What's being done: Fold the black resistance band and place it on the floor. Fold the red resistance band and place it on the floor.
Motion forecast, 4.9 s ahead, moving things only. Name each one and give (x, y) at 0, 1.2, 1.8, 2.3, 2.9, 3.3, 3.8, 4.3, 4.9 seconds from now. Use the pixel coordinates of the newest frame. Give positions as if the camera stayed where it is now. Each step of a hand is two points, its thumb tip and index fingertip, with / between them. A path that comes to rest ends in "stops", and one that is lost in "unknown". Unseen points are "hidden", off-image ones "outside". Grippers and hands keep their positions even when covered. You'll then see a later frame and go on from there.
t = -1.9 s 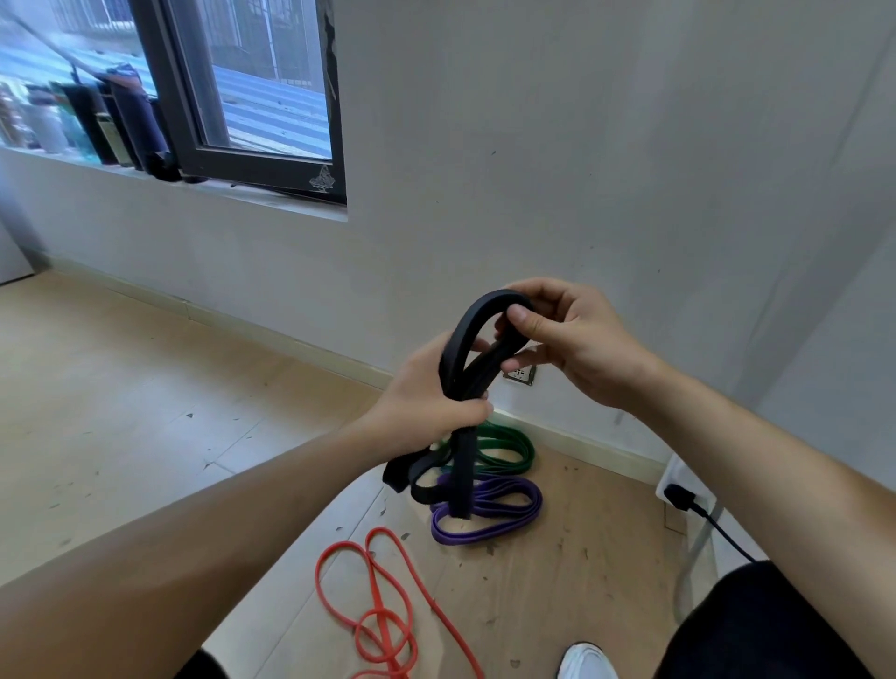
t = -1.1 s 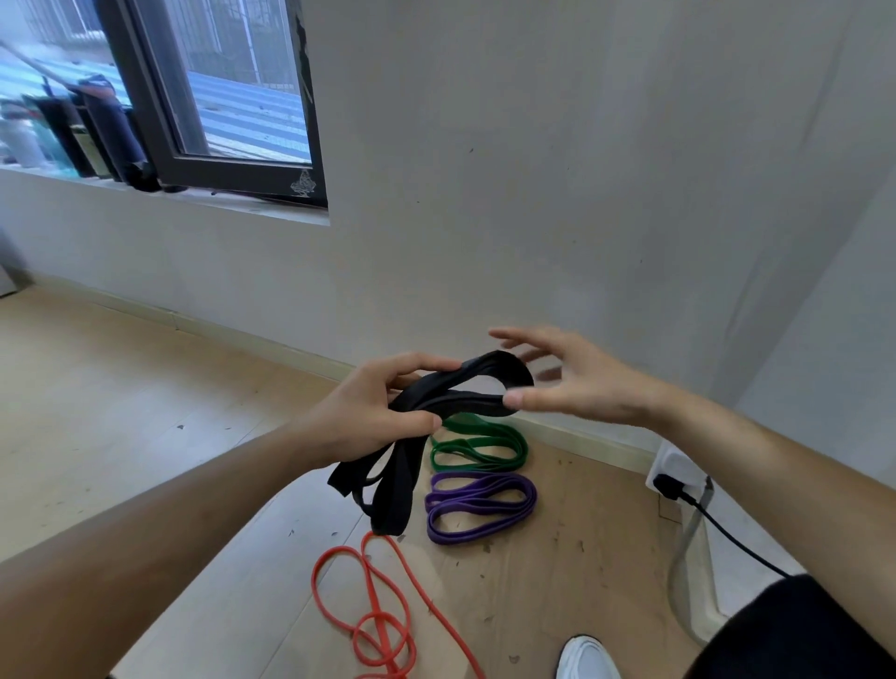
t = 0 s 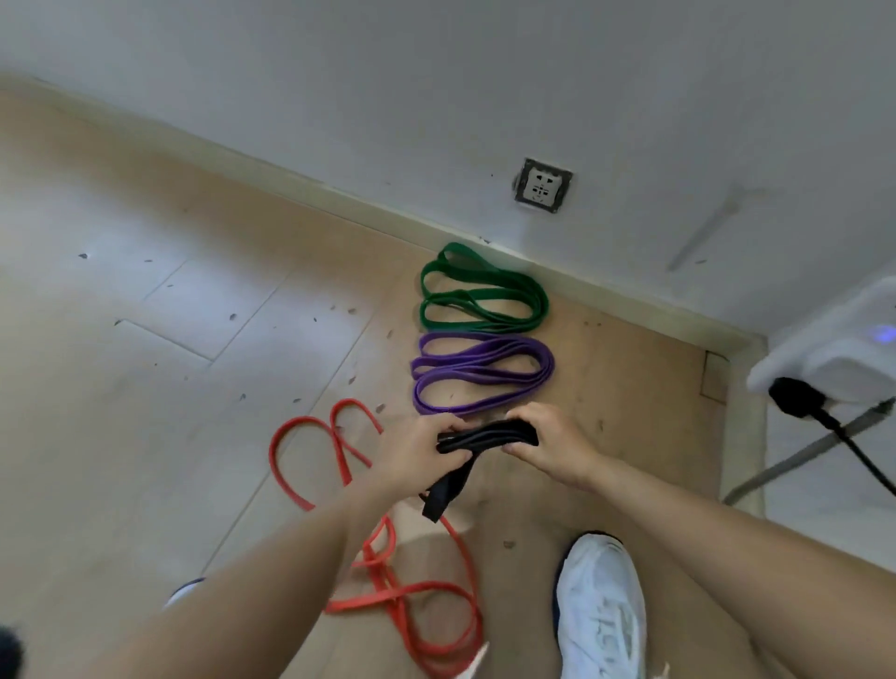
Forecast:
black resistance band: (473, 442) (495, 453) (493, 448) (491, 426) (499, 439) stops
red resistance band: (381, 546) (381, 546) (381, 546) (381, 546) (381, 546) (373, 553) (315, 664) outside (317, 482)
left hand: (468, 451)/(471, 429) (477, 506)/(459, 444) (450, 463)/(451, 438) (457, 451)/(452, 406) (389, 485)/(391, 455) (359, 564)/(355, 557) (285, 478)/(287, 473) unknown
right hand: (501, 448)/(503, 430) (526, 454)/(533, 440) (527, 461)/(535, 439) (526, 441)/(529, 394) (498, 500)/(501, 462) (417, 556)/(407, 514) (321, 478)/(324, 472) outside/(36, 115) (162, 32)/(230, 81)

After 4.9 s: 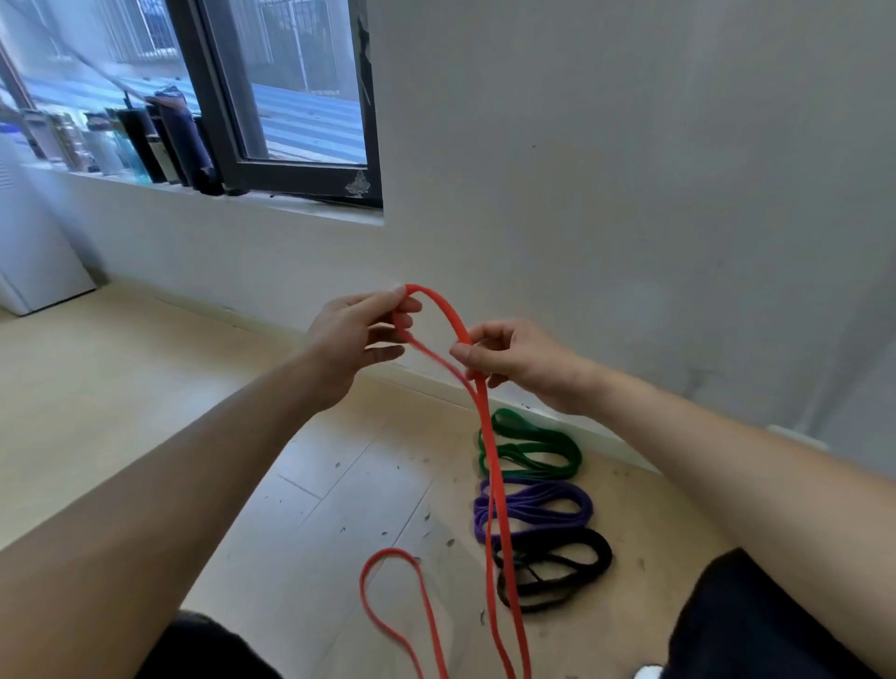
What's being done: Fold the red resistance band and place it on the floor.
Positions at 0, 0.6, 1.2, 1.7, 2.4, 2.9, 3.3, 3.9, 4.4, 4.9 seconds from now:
red resistance band: (493, 476) (460, 497) (466, 491) (471, 460) (486, 501) (486, 491) (483, 486) (493, 418) (508, 420) (487, 419)
left hand: (400, 289)/(419, 311) (412, 329)/(425, 349) (423, 320)/(429, 326) (369, 266)/(385, 273) (350, 407)/(361, 395) (446, 393)/(444, 404) (443, 366)/(445, 368) (326, 326)/(339, 332) (360, 357)/(369, 365) (342, 303)/(355, 305)
right hand: (452, 353)/(454, 357) (479, 337)/(476, 340) (468, 356)/(453, 366) (444, 401)/(437, 397) (474, 383)/(464, 382) (457, 412)/(455, 409) (458, 419)/(454, 418) (480, 359)/(470, 365) (490, 343)/(482, 378) (474, 374)/(468, 384)

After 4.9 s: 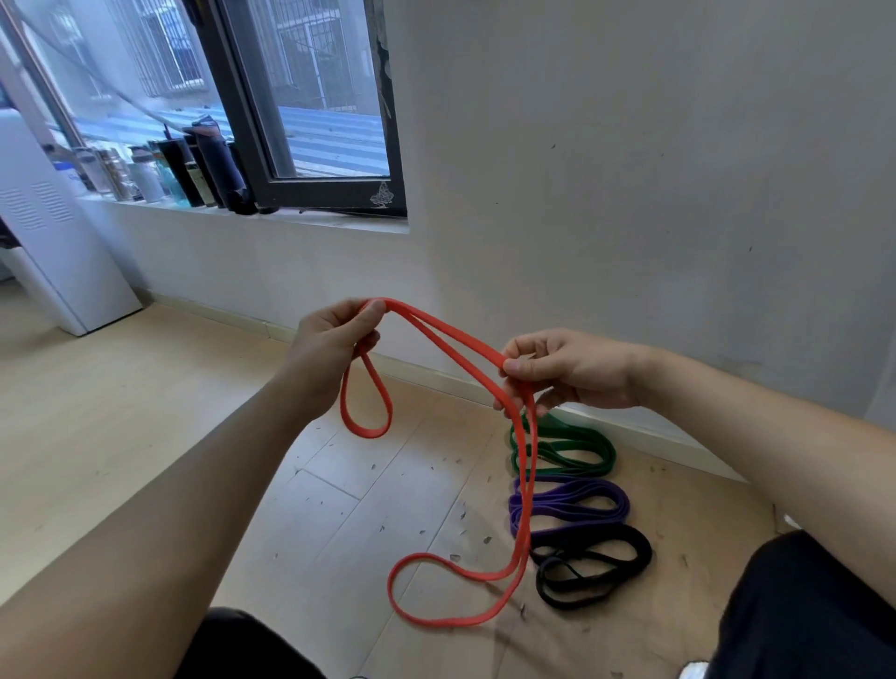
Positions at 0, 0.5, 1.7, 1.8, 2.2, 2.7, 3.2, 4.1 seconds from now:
red resistance band: (521, 413) (516, 401) (503, 413) (505, 399) (470, 364) (505, 429) (484, 401) (489, 394)
left hand: (380, 307)/(391, 310) (372, 319)/(382, 321) (424, 303)/(438, 329) (406, 295)/(421, 320) (400, 316)/(413, 341) (464, 294)/(476, 336) (442, 283)/(454, 311) (455, 348)/(462, 375)
right hand: (507, 369)/(502, 379) (504, 371)/(489, 366) (493, 406)/(485, 408) (495, 400)/(485, 400) (507, 264)/(488, 257) (493, 326)/(484, 312) (495, 406)/(493, 411) (500, 359)/(502, 372)

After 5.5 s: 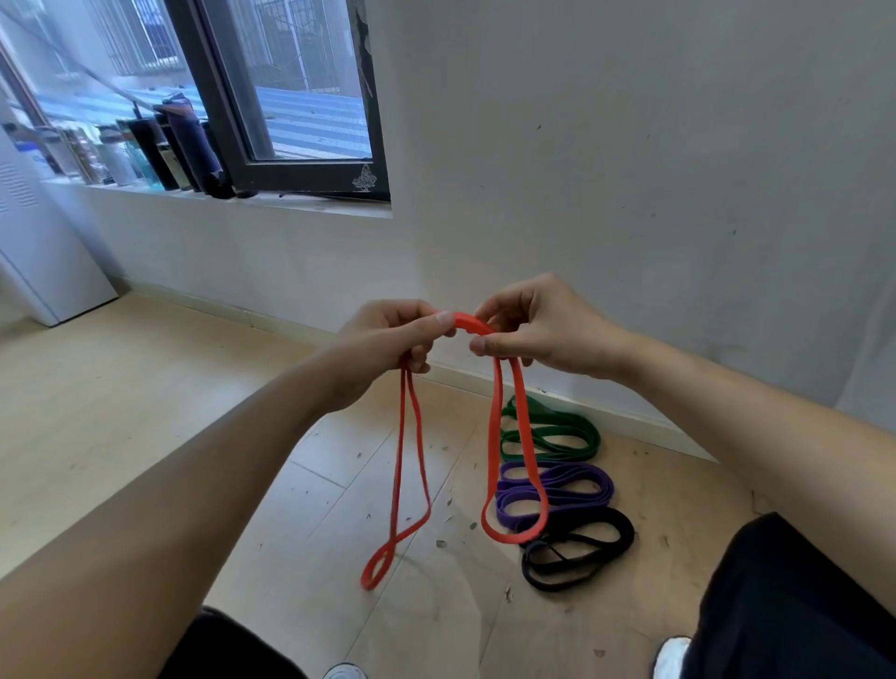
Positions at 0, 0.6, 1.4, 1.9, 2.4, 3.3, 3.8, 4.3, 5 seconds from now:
red resistance band: (462, 392) (435, 380) (457, 444) (429, 422) (403, 434) (396, 423) (408, 426) (425, 475) (487, 329)
left hand: (451, 318)/(456, 335) (387, 287)/(400, 306) (479, 327)/(474, 358) (407, 295)/(410, 318) (363, 293)/(367, 315) (337, 293)/(342, 312) (360, 291)/(367, 313) (457, 325)/(452, 355) (451, 379)/(452, 376)
right hand: (473, 342)/(471, 331) (504, 383)/(505, 381) (482, 374)/(481, 371) (508, 387)/(508, 379) (536, 405)/(533, 392) (547, 343)/(543, 342) (570, 395)/(564, 389) (456, 359)/(446, 336) (587, 193)/(577, 198)

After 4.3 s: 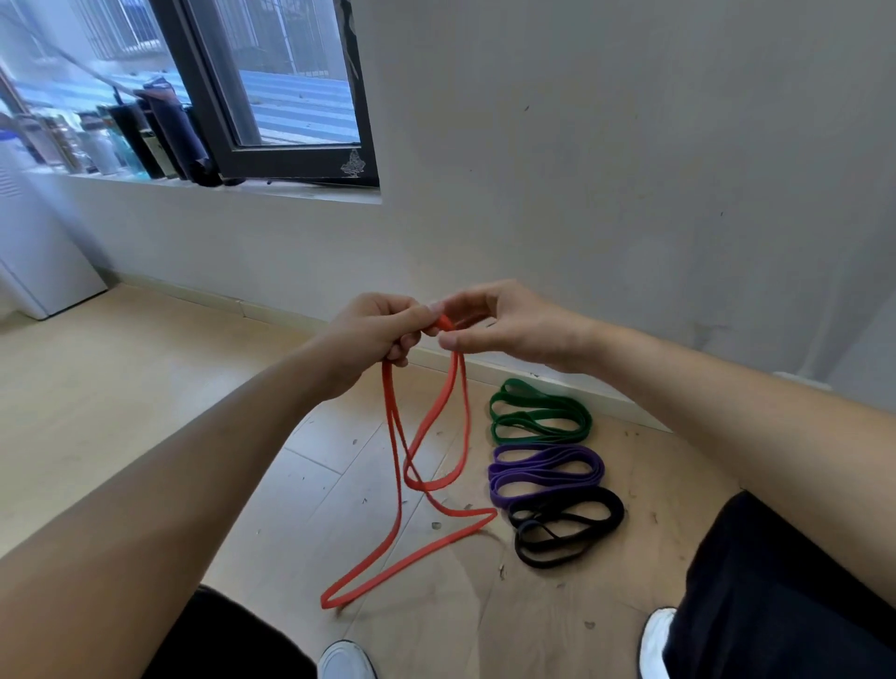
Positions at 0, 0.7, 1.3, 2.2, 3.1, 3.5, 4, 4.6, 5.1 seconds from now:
red resistance band: (413, 455) (473, 311) (499, 314) (504, 382) (521, 379) (536, 354) (499, 357) (499, 377) (530, 372)
left hand: (441, 308)/(438, 337) (439, 362)/(440, 359) (442, 247)/(452, 247) (470, 288)/(470, 280) (557, 347)/(556, 330) (539, 372)/(544, 366) (509, 341)/(520, 335) (510, 343)/(518, 347) (501, 370)/(509, 361)
right hand: (442, 342)/(432, 319) (569, 173)/(560, 178) (567, 358)/(567, 351) (503, 291)/(497, 285) (549, 233)/(535, 230) (628, 199)/(619, 201) (638, 290)/(629, 274) (508, 360)/(506, 351) (530, 343)/(542, 351)

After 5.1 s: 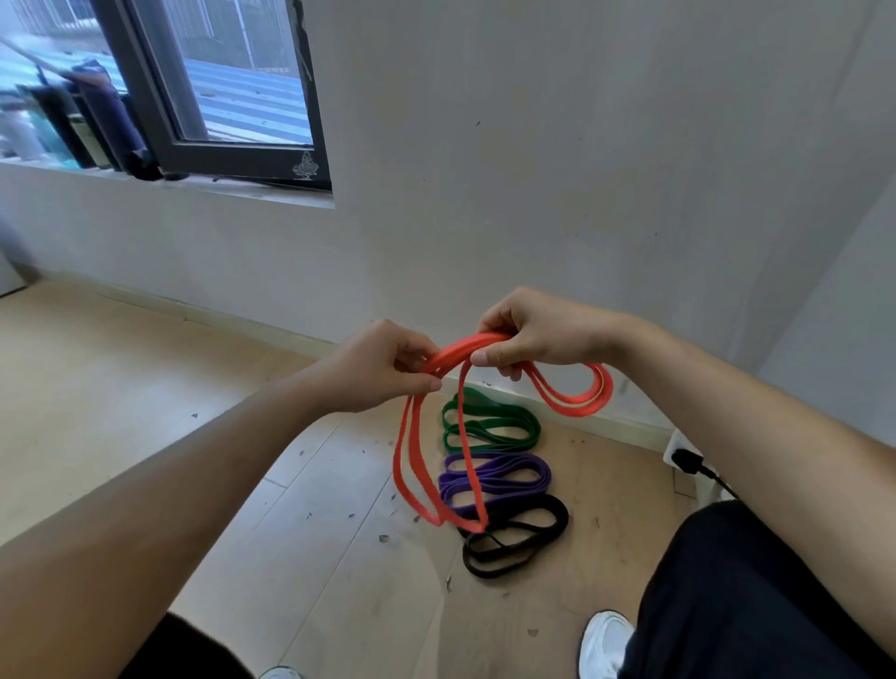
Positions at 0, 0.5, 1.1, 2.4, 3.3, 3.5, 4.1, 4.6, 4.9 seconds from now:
red resistance band: (469, 385) (472, 369) (488, 360) (448, 356) (457, 358) (468, 361) (443, 414) (456, 537) (479, 596)
left hand: (441, 382)/(449, 374) (479, 374)/(479, 364) (476, 343)/(499, 326) (442, 346)/(441, 329) (520, 372)/(454, 279) (493, 359)/(475, 301) (469, 418)/(482, 344) (465, 547)/(489, 508) (486, 607)/(498, 573)
right hand: (468, 356)/(480, 364) (483, 307)/(478, 316) (513, 280)/(502, 289) (472, 321)/(465, 312) (464, 291)/(457, 276) (485, 274)/(477, 264) (547, 349)/(530, 332) (527, 509)/(522, 498) (548, 583)/(545, 573)

